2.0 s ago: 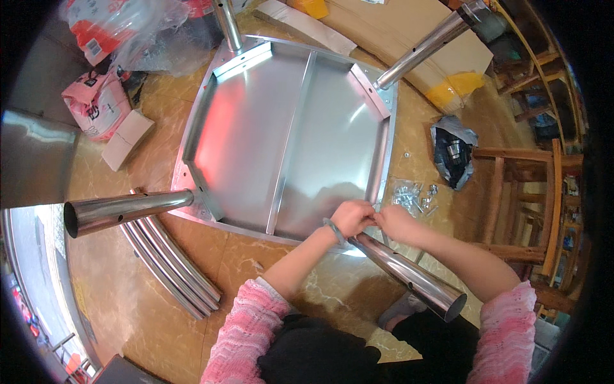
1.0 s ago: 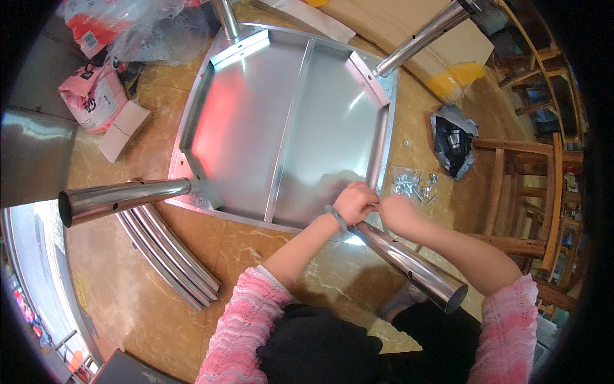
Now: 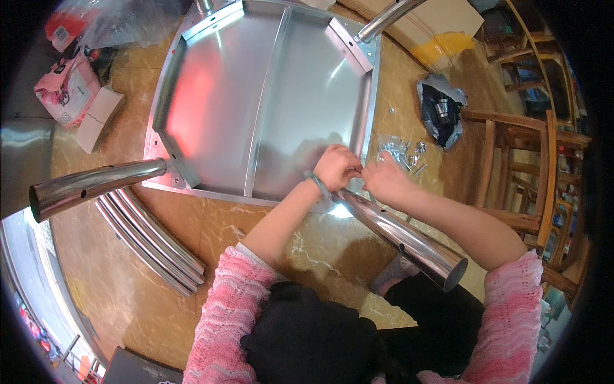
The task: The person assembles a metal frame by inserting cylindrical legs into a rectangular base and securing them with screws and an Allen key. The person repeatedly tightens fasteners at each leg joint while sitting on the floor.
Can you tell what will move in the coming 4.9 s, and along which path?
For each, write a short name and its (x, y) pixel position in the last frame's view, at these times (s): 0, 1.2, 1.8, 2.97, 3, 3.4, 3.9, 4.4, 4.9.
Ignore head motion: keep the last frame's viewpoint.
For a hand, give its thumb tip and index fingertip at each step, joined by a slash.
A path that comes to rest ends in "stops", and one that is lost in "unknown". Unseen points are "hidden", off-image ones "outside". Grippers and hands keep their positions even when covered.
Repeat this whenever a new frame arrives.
small silver Allen key: hidden (359, 159) (362, 173) (348, 215) (349, 215) (351, 217) (354, 219) hidden hidden
left hand: (355, 176)/(357, 172) (353, 176)/(355, 171) (356, 175)/(357, 171) (333, 215)/(333, 210) (336, 216)/(335, 211) (350, 218)/(354, 211) stops
right hand: (366, 181)/(371, 182) (374, 180)/(377, 179) (365, 174)/(376, 170) (367, 219)/(367, 219) (367, 219)/(367, 219) (363, 218)/(361, 226) (355, 222)/(361, 211) stops

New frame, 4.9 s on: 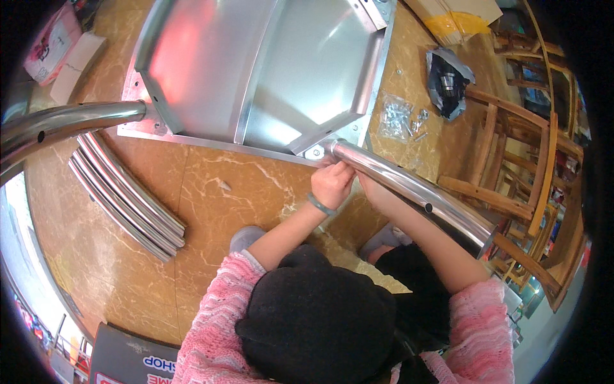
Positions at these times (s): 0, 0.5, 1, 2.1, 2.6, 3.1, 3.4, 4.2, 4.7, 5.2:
right hand: (355, 182)/(359, 172) (360, 180)/(360, 179) (368, 174)/(362, 175) (367, 173)/(363, 161) (374, 172)/(376, 163) (366, 173)/(360, 178) (368, 166)/(364, 166) (359, 179)/(359, 167) (361, 176)/(361, 170) (371, 168)/(372, 162)

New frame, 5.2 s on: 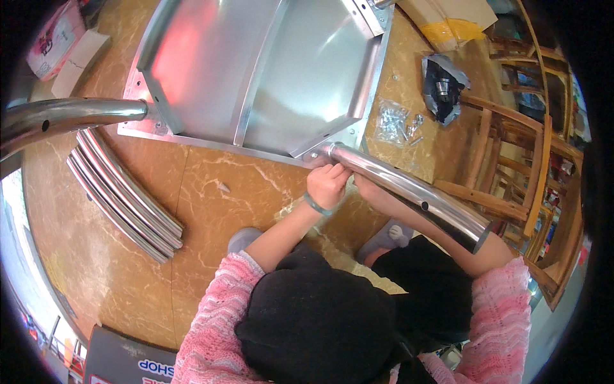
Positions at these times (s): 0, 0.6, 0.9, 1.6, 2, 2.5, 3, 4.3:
small silver Allen key: hidden (357, 175) hidden hidden hidden hidden (352, 176) (360, 129)
left hand: (344, 178)/(350, 170) (343, 177)/(350, 169) (343, 177)/(351, 168) (340, 179)/(348, 170) (341, 178)/(346, 171) (344, 178)/(348, 171) (341, 176)/(345, 168) (302, 183)/(309, 165)
right hand: (367, 171)/(369, 166) (361, 179)/(360, 173) (365, 168)/(369, 160) (362, 180)/(360, 166) (360, 172)/(360, 162) (356, 176)/(352, 184) (363, 179)/(366, 170) (371, 142)/(373, 143)

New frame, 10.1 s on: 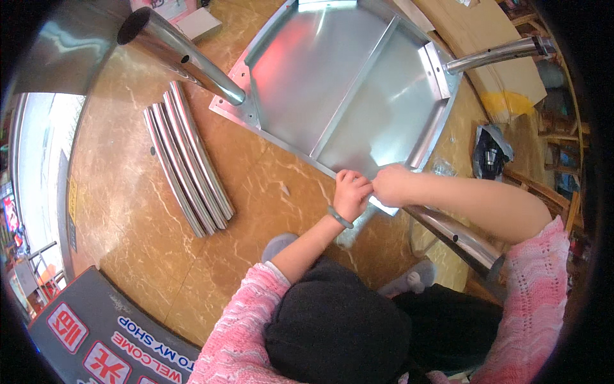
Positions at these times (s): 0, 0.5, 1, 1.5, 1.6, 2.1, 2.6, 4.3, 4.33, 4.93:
right hand: (387, 196)/(388, 197) (383, 200)/(390, 197) (385, 199)/(388, 202) (391, 200)/(392, 199) (392, 196)/(392, 195) (391, 198)/(392, 196) (387, 202)/(387, 199) (394, 200)/(396, 200) (394, 200)/(396, 200) (398, 203)/(398, 203)

